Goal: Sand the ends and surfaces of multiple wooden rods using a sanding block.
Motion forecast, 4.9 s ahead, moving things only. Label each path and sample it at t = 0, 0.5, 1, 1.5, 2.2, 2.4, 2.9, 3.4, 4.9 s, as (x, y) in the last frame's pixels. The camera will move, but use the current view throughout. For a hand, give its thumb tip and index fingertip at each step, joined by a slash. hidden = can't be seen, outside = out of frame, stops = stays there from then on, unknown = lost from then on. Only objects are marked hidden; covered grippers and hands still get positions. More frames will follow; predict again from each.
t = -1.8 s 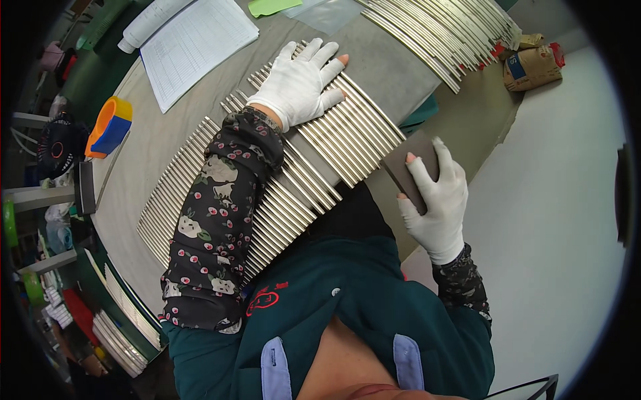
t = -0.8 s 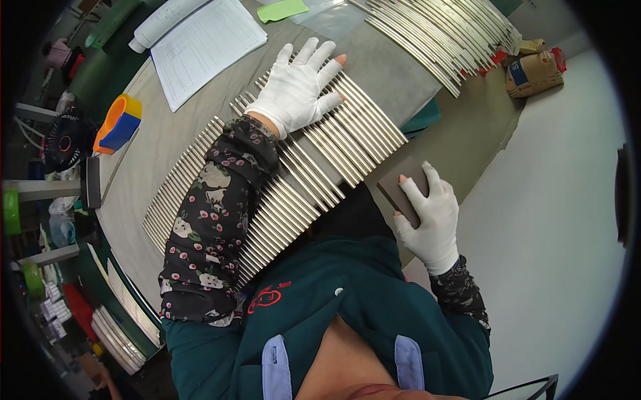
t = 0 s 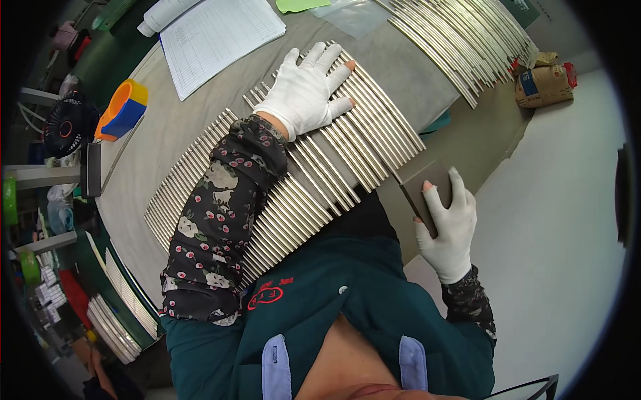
dark gray sanding block: (431, 196) (423, 192) (416, 194) (371, 144) (401, 196) (409, 191) (432, 101) (418, 62) (422, 64)
smaller bunch of shiny rods: (353, 125) (349, 126) (351, 119) (355, 114) (347, 115) (345, 118) (345, 115) (345, 113) (326, 128)
left hand: (351, 101)/(348, 62) (348, 99)/(344, 58) (309, 122)/(316, 79) (313, 126)/(317, 80) (309, 136)/(309, 85) (306, 157)/(310, 98) (347, 203)/(355, 136) (379, 159)/(390, 110) (328, 185)/(325, 125)
right hand: (420, 220)/(426, 184) (412, 213)/(420, 177) (407, 221)/(416, 183) (367, 173)/(366, 132) (396, 227)/(398, 186) (401, 222)/(406, 182) (425, 121)/(432, 82) (406, 82)/(420, 48) (371, 165)/(351, 113)

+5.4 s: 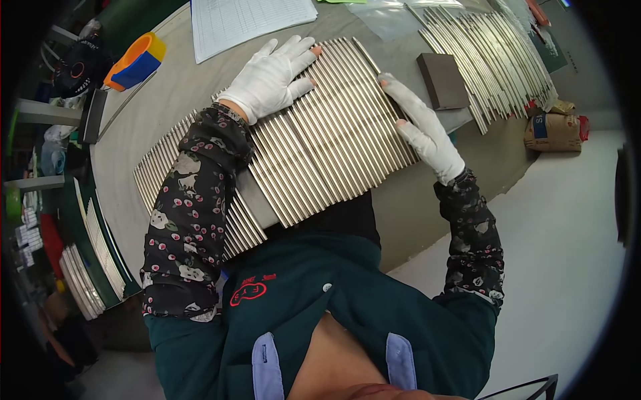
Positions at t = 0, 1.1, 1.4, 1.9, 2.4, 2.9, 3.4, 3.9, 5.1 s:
dark gray sanding block: (443, 81) (443, 81) (443, 81) (433, 75) (445, 103) (472, 157) (471, 156) (459, 159) (484, 162)
smaller bunch of shiny rods: (349, 115) (355, 115) stops
left hand: (310, 80)/(316, 48) (318, 77)/(326, 45) (351, 124)/(362, 82) (386, 150)/(389, 142) (391, 146)/(392, 136) (401, 143)/(401, 135) (398, 144)/(399, 133) (402, 143)/(397, 135) (398, 144)/(396, 138)
right hand: (394, 124)/(384, 84) (398, 111)/(382, 85) (399, 111)/(386, 85) (418, 81)/(452, 63) (434, 119)/(458, 91) (455, 173)/(474, 141) (451, 175)/(466, 142) (444, 180)/(463, 144) (458, 179)/(477, 148)

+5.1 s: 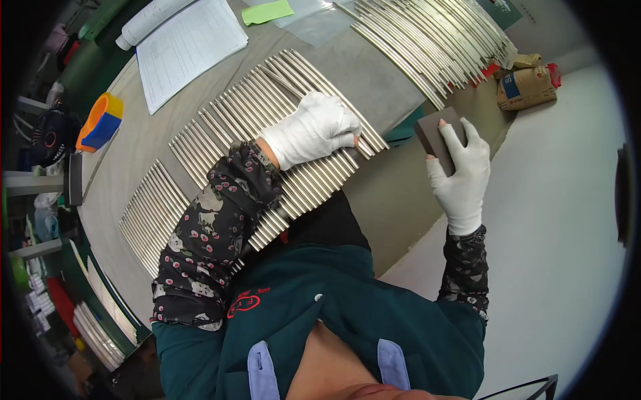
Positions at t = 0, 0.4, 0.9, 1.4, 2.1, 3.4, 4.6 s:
dark gray sanding block: (443, 139) (422, 162) (364, 50) (378, 51) stops
larger bunch of shiny rods: (197, 204) (197, 204) (197, 204) (193, 222) (216, 197) (231, 215) (110, 173)
smaller bunch of shiny rods: (304, 127) (307, 126) (298, 131) (281, 137) (279, 126) stops
left hand: (354, 144)/(351, 139) (353, 147)/(356, 99) (332, 174)/(337, 122) (210, 234)/(199, 183) (165, 168)/(147, 146) (158, 212)/(145, 203) (138, 171)/(80, 135)
right hand: (424, 163)/(435, 127) (411, 185)/(421, 148) (347, 75)/(366, 36) (282, 186)/(257, 134) (187, 169)/(166, 133) (333, 203)/(343, 197) (92, 174)/(146, 193)

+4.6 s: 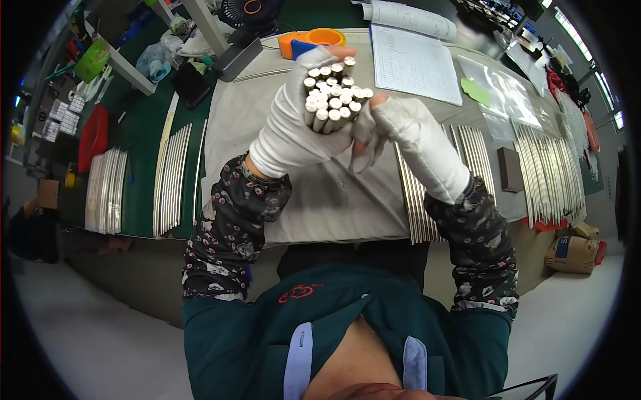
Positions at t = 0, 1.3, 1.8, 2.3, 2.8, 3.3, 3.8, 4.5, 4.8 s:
larger bunch of shiny rods: (334, 102) (368, 180) (331, 191) (324, 193) stops
smaller bunch of shiny rods: (448, 180) (448, 180) (448, 180) (448, 180) (440, 183) (419, 192) (435, 201) (493, 145) (443, 146)
left hand: (352, 123)/(344, 55) (286, 228)/(279, 181) (349, 218)/(356, 174) (321, 224)/(341, 181) (393, 215)/(435, 193) (396, 234)/(446, 211) (436, 243)/(463, 237) (503, 160)/(504, 115) (461, 102)/(453, 100)
right hand: (368, 96)/(358, 144) (351, 194)/(351, 192) (344, 208)/(363, 209) (426, 203)/(429, 199) (476, 186)/(487, 197) (431, 235)/(443, 240) (466, 252)/(431, 252) (408, 190)/(420, 159) (431, 209)/(432, 185)

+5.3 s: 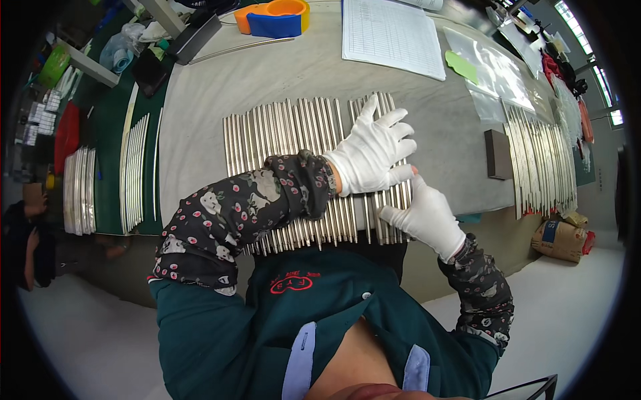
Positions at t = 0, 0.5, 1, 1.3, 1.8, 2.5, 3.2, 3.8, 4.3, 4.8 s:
dark gray sanding block: (499, 155) (499, 155) (499, 155) (499, 155) (495, 152) (494, 232) (452, 242) (459, 240) (473, 238) (483, 231)
smaller bunch of shiny rods: (385, 169) (399, 171) (431, 165) (435, 165) (434, 167) (427, 167) stops
left hand: (405, 174)/(403, 147) (432, 178)/(427, 139) (427, 190)/(446, 153) (434, 189)/(454, 156) (416, 192)/(436, 152) (435, 172)/(455, 142) (437, 173)/(456, 147) (437, 174)/(454, 148) (440, 174)/(456, 147) (443, 178)/(456, 144)
right hand: (386, 207)/(405, 185) (445, 184)/(448, 188) (461, 182)/(459, 179) (463, 187)/(463, 180) (482, 157)/(509, 144) (485, 236)/(504, 219) (452, 248)/(459, 227) (444, 255)/(472, 227) (455, 251)/(482, 226) (464, 242)/(492, 220)

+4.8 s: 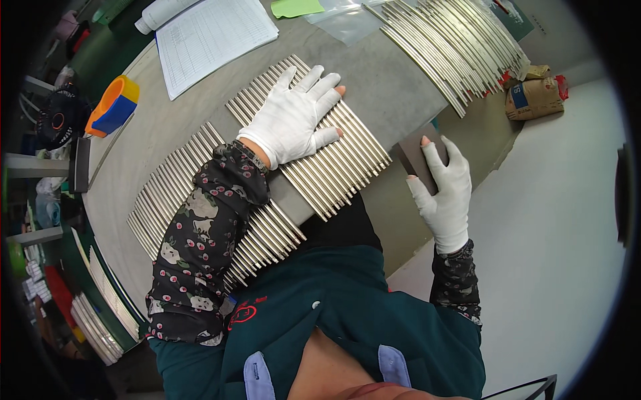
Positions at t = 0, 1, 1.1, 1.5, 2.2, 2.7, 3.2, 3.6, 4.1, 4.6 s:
dark gray sanding block: (423, 158) (429, 187) (421, 174) (374, 122) (406, 189) (441, 166) (372, 216) (416, 200) (378, 212) (417, 155)
larger bunch of shiny rods: (214, 205) (214, 205) (214, 205) (214, 205) (214, 205) (214, 205) (214, 205) (219, 224) (215, 212) (209, 220)
right hand: (409, 180)/(425, 140) (421, 204)/(431, 165) (414, 200)/(422, 158) (373, 151)/(376, 111) (400, 211)/(403, 175) (428, 183)/(445, 146) (368, 241)/(371, 201) (411, 218)/(421, 177) (378, 240)/(374, 199) (406, 182)/(422, 134)

